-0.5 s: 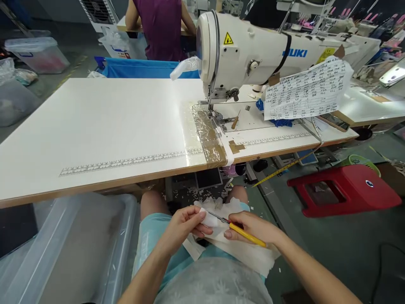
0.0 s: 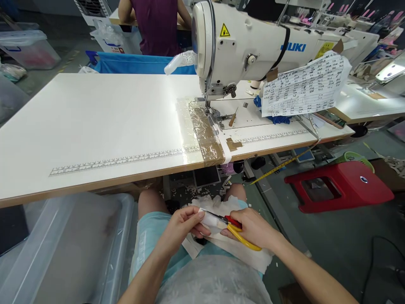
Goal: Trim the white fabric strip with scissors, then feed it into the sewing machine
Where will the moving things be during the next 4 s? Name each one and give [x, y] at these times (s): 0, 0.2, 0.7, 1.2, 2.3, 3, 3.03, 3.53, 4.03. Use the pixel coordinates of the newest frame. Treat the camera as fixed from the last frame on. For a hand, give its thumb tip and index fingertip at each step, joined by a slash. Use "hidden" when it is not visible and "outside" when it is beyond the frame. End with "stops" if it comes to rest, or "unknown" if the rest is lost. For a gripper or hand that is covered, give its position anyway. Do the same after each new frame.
scissors with red and yellow handles: [232, 225] [230, 224] [230, 221] [388, 229] [235, 223] [241, 228] [241, 228] [236, 227] [234, 226]
white fabric strip: [211, 221] [211, 221] [214, 219] [252, 214] [218, 216] [210, 221] stops
left hand: [208, 210]/[205, 220] [210, 212]/[206, 222] [219, 217]/[215, 217] [181, 200]/[181, 202] [223, 222]/[220, 217] [213, 215]/[211, 223] [213, 215]/[211, 223] [210, 212]/[208, 221] [209, 214]/[207, 223]
right hand: [221, 231]/[240, 228] [221, 231]/[237, 227] [217, 224]/[229, 221] [356, 215]/[346, 226] [226, 222]/[229, 219] [230, 238]/[246, 233] [229, 238]/[245, 232] [224, 235]/[243, 228] [222, 231]/[240, 228]

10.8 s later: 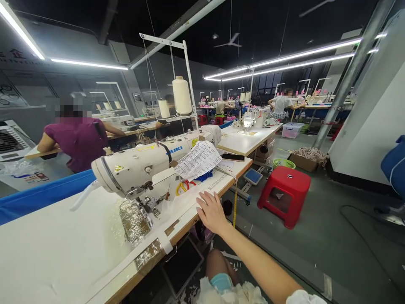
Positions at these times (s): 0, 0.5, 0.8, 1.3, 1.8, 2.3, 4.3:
white fabric strip: [136, 253] [120, 271] outside outside stops
right hand: [197, 208]/[195, 200] [189, 223]/[186, 209] [196, 242]/[188, 244] outside outside outside [190, 181]/[189, 173]

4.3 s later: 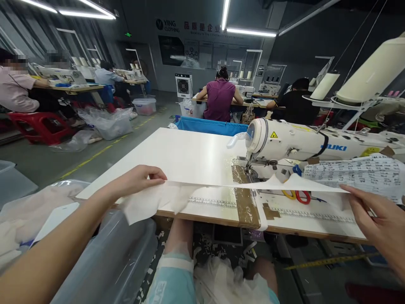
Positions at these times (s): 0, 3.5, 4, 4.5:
white fabric strip: [244, 187] [229, 203] [219, 217] [196, 259]
right hand: [349, 198]/[339, 185] [311, 221]/[306, 210] [301, 234]/[297, 222] outside

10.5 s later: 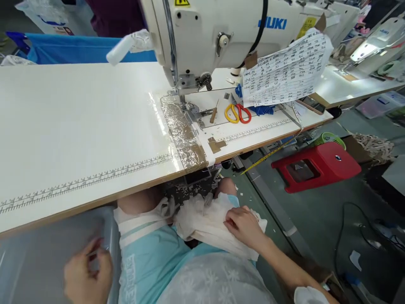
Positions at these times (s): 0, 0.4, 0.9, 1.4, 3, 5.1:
white fabric strip: hidden hidden [223, 250] [177, 197] [173, 160] [183, 149]
right hand: [225, 219]/[229, 222] [226, 219]/[230, 224] [223, 226]/[216, 226] [266, 151]/[261, 156] unknown

